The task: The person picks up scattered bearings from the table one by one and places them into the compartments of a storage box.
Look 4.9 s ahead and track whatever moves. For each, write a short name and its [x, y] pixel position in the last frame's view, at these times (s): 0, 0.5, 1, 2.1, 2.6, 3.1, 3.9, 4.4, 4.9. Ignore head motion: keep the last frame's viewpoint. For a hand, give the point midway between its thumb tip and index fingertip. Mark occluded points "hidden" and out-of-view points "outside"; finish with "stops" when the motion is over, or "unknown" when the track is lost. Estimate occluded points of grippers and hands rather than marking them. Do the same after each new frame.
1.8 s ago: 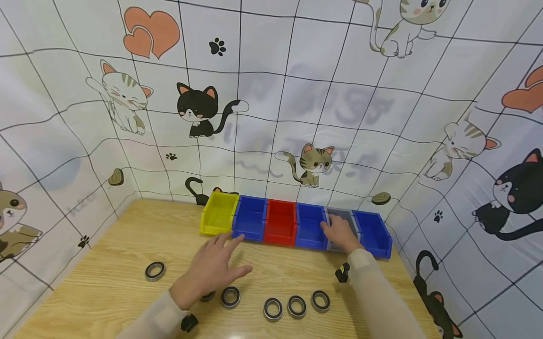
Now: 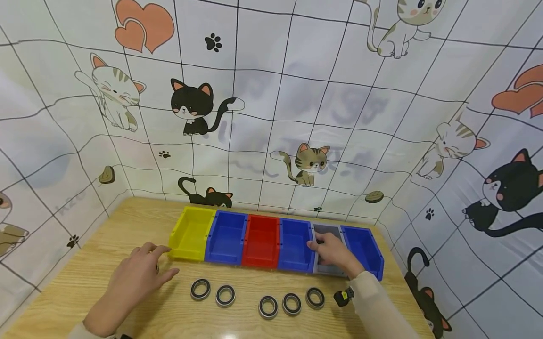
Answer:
black and silver ring bearing: hidden [150, 270] [149, 269] [167, 254] [187, 241] [196, 238] stops
left hand: [176, 261] [158, 269] [157, 270] [177, 254] [195, 243] [200, 240] [199, 235] [198, 248] [213, 284]

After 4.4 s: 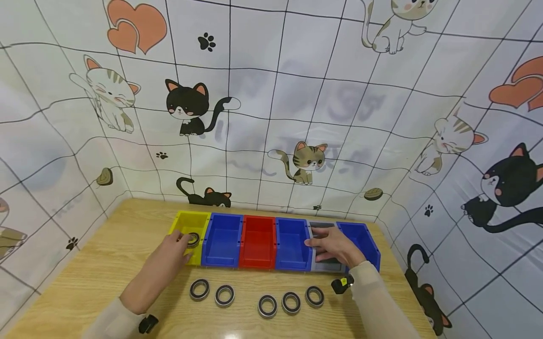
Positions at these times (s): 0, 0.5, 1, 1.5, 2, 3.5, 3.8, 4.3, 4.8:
black and silver ring bearing: [199, 289] [199, 289] [200, 290] [200, 290] [202, 289] [222, 246] [226, 240] stops
left hand: [196, 249] [211, 284] [214, 299] [212, 298] [213, 296] [229, 248] [233, 242] stops

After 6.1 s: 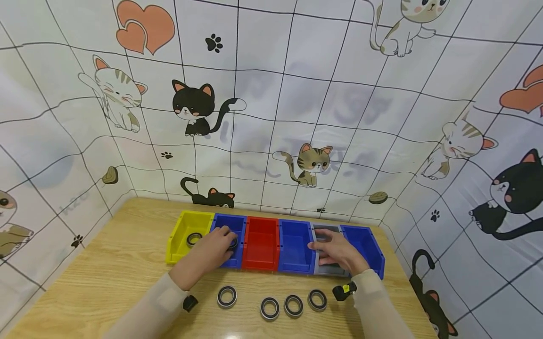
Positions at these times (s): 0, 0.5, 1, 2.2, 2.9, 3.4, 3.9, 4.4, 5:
black and silver ring bearing: [227, 297] [227, 297] [227, 296] [228, 298] [234, 285] [247, 267] [256, 252] [260, 246] [261, 248]
left hand: [237, 247] [236, 270] [238, 298] [237, 308] [245, 292] [256, 273] [264, 257] [267, 250] [267, 249]

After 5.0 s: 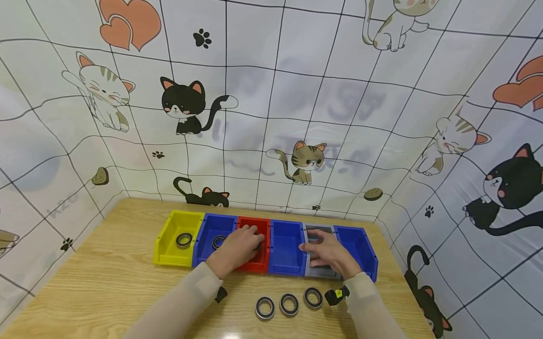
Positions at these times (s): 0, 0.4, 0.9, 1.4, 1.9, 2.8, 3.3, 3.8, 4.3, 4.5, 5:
left hand: [262, 248] [262, 249] [262, 248] [263, 242] [242, 231] [236, 236] stops
right hand: [307, 239] [306, 240] [306, 240] [306, 239] [306, 239] [302, 244] [268, 280] [258, 312] [256, 318] stops

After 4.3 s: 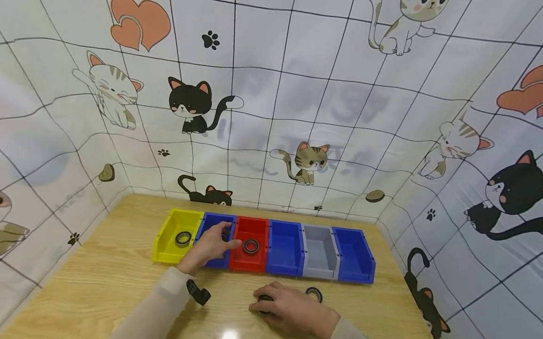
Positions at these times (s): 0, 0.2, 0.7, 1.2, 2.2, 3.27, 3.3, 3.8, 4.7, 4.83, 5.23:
black and silver ring bearing: [266, 304] [266, 305] [265, 304] [264, 302] [281, 268] [283, 248] stops
right hand: [258, 315] [260, 317] [261, 318] [262, 314] [278, 273] [282, 253] [282, 253] [281, 253] [284, 254] [285, 258] [284, 279]

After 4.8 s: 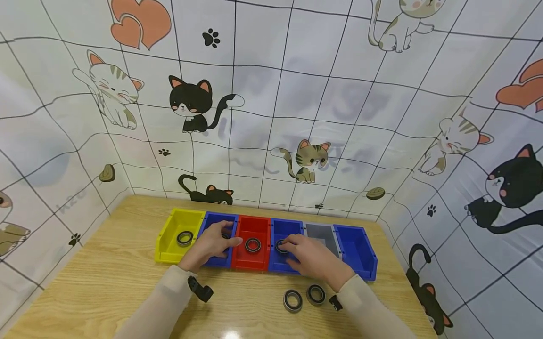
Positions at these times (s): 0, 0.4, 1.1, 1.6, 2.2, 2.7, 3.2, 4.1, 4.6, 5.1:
black and silver ring bearing: [293, 300] [293, 300] [292, 301] [292, 300] [292, 300] [291, 300] [293, 296] [311, 271] [319, 256] [323, 246]
right hand: [286, 257] [286, 277] [284, 311] [287, 312] [288, 312] [288, 311] [290, 307] [306, 279] [316, 262] [320, 249]

